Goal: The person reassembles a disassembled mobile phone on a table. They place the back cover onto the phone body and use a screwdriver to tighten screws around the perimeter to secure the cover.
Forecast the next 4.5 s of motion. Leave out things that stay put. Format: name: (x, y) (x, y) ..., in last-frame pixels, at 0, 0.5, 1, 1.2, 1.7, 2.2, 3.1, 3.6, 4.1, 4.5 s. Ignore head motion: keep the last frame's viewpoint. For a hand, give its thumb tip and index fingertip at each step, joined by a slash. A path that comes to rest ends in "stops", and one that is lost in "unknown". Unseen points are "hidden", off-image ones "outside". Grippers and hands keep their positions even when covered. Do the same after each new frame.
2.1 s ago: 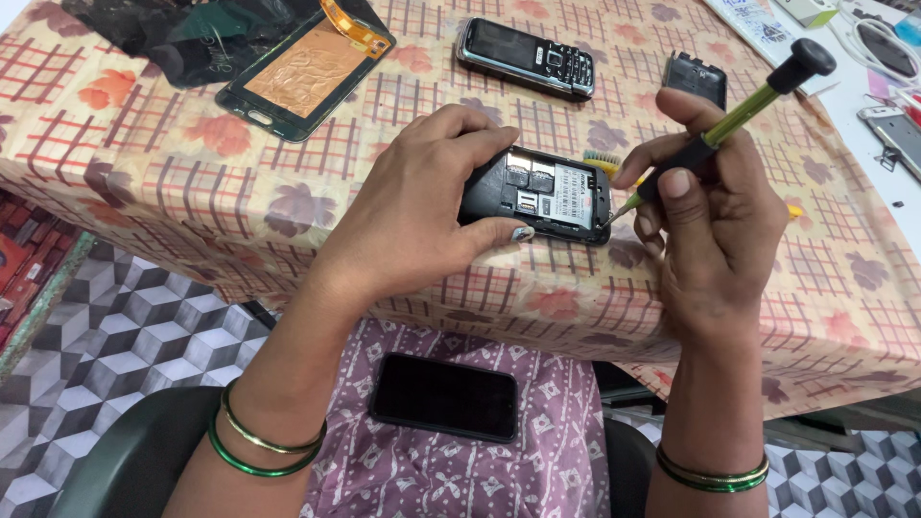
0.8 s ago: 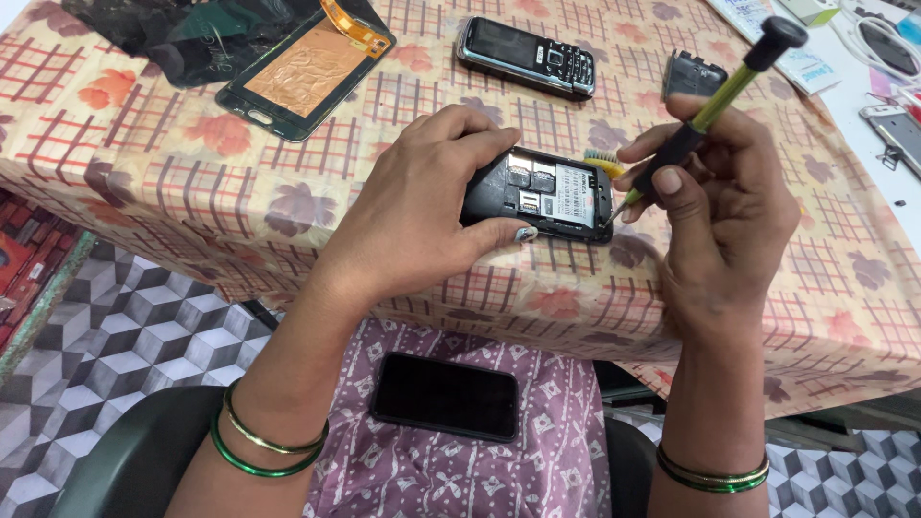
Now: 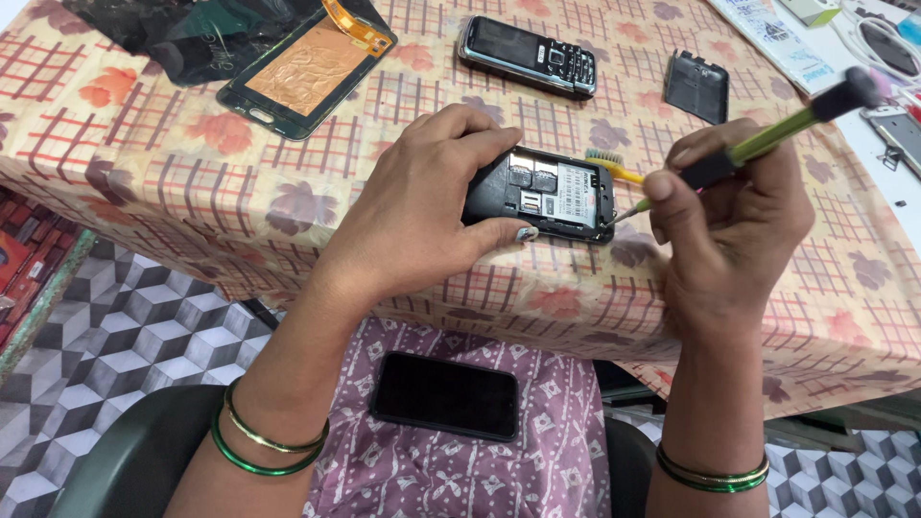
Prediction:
green and black screwdriver: (738, 154) (731, 155) (722, 148) (717, 143) (710, 133) (725, 150) (732, 161) (729, 159) (734, 169) (722, 143)
right hand: (651, 168)/(696, 161) (653, 166)/(687, 154) (641, 167)/(663, 146) (636, 172)/(704, 89) (673, 158)/(682, 108) (708, 159)/(698, 108) (737, 168)/(702, 159) (740, 167)/(699, 151) (700, 165)/(719, 171) (721, 157)/(710, 115)

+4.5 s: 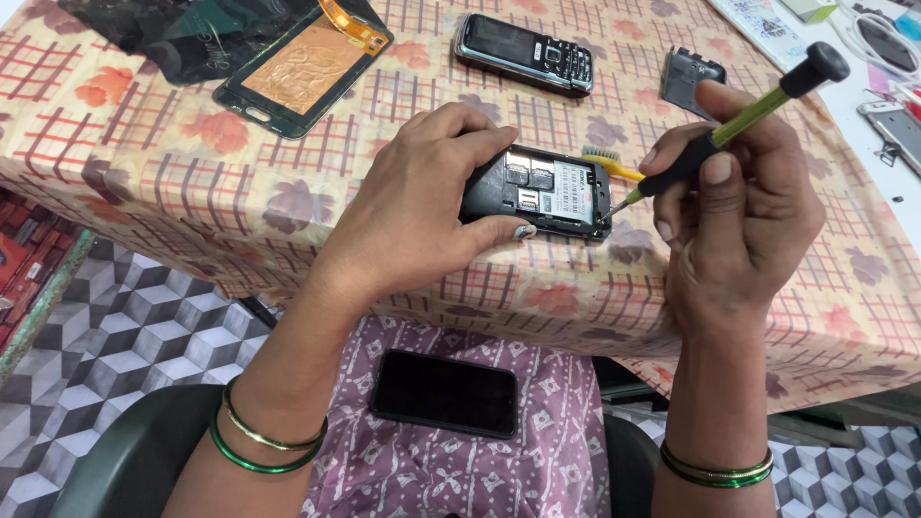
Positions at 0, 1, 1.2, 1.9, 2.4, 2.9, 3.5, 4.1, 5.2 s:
green and black screwdriver: (718, 138) (724, 149) (735, 167) (730, 172) (730, 144) (736, 171) (760, 158) (740, 161) (733, 167)
right hand: (717, 152)/(706, 110) (734, 155)/(698, 147) (710, 167)/(710, 158) (703, 167)/(717, 168) (727, 157)/(708, 120) (686, 169)/(720, 155) (764, 161)/(714, 165) (756, 157)/(701, 168) (719, 166)/(703, 159)

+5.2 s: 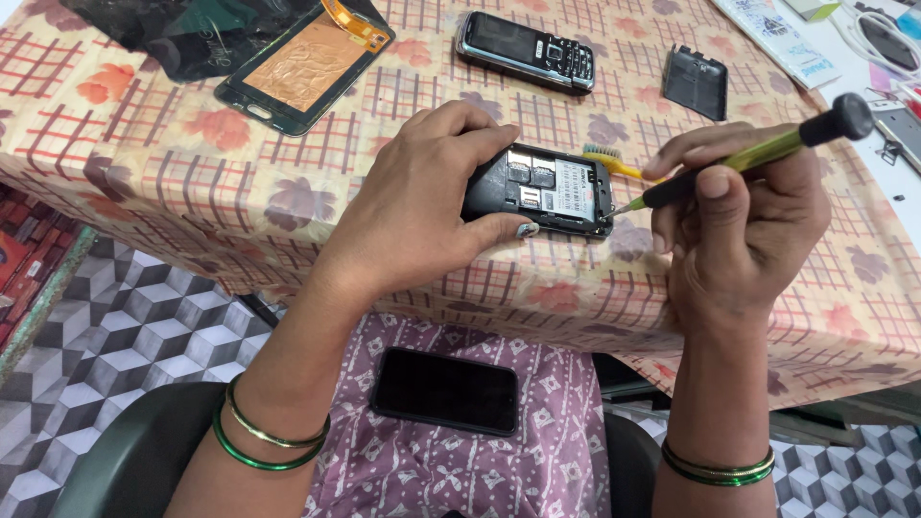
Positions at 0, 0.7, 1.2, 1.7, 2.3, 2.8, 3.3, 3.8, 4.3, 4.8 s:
green and black screwdriver: (734, 164) (734, 168) (734, 169) (733, 177) (728, 170) (728, 165) (730, 182) (757, 168) (744, 167) (740, 166)
right hand: (720, 163)/(704, 157) (717, 167)/(710, 156) (726, 174)/(706, 162) (726, 180)/(703, 169) (734, 175)/(699, 164) (734, 177)/(705, 146) (695, 191)/(705, 174) (783, 170)/(713, 169) (764, 167)/(696, 173) (754, 164)/(692, 168)

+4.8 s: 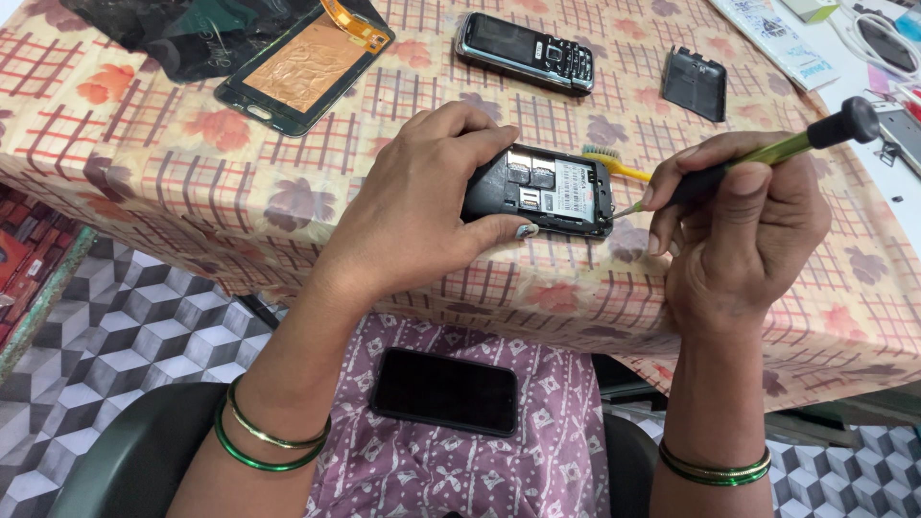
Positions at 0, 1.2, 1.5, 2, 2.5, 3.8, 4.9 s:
green and black screwdriver: (740, 165) (747, 186) (738, 182) (741, 164) (724, 147) (726, 155) (734, 156)
right hand: (753, 164)/(692, 168) (693, 195)/(741, 173) (684, 188)/(732, 173) (704, 162)/(694, 147) (725, 155)/(708, 139) (739, 169)/(692, 147) (704, 158)/(711, 154)

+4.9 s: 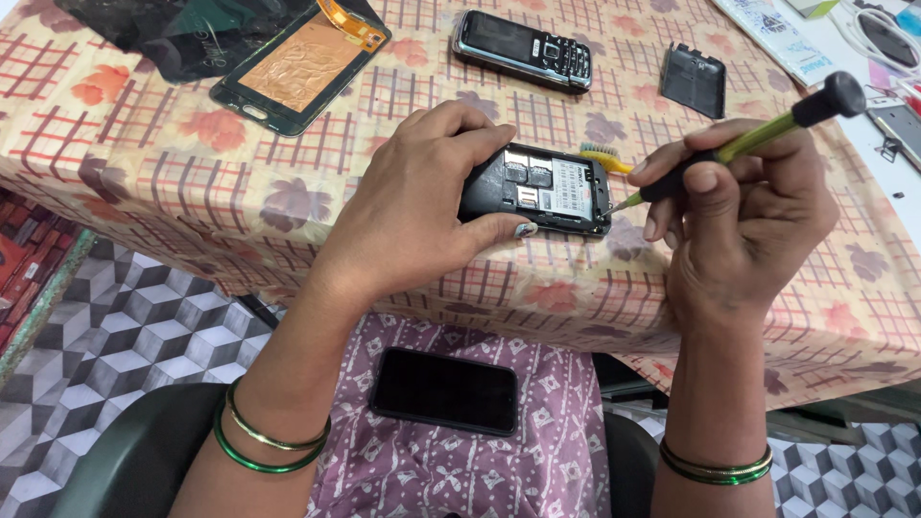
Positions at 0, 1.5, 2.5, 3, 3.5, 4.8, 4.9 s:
green and black screwdriver: (730, 151) (728, 160) (715, 152) (720, 176) (725, 190) (732, 170) (729, 164)
right hand: (700, 154)/(707, 150) (716, 160)/(712, 148) (723, 168)/(690, 147) (669, 172)/(712, 159) (641, 193)/(722, 181) (668, 163)/(708, 143) (707, 158)/(694, 132)

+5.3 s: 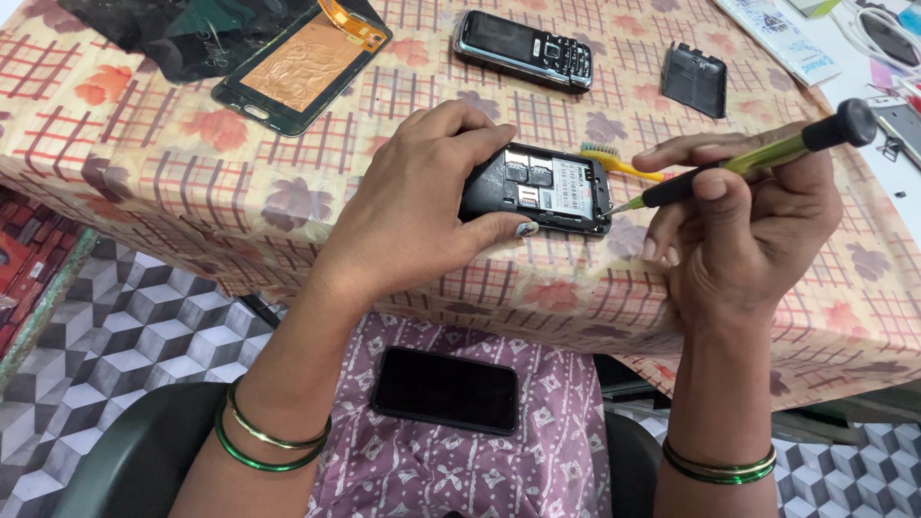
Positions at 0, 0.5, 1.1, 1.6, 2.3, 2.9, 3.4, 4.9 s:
green and black screwdriver: (734, 167) (725, 154) (721, 156) (714, 182) (720, 181) (752, 160) (717, 159) (733, 166)
left hand: (517, 229)/(509, 136) (516, 229)/(508, 136) (515, 228)/(507, 136) (517, 227)/(506, 137) (517, 228)/(508, 136) (515, 229)/(509, 132) (523, 239)/(509, 134) (506, 222)/(514, 155)
right hand: (721, 166)/(709, 161) (737, 160)/(704, 148) (738, 161)/(695, 153) (698, 180)/(690, 162) (701, 196)/(705, 160) (770, 160)/(730, 161) (706, 150)/(708, 135) (734, 174)/(708, 160)

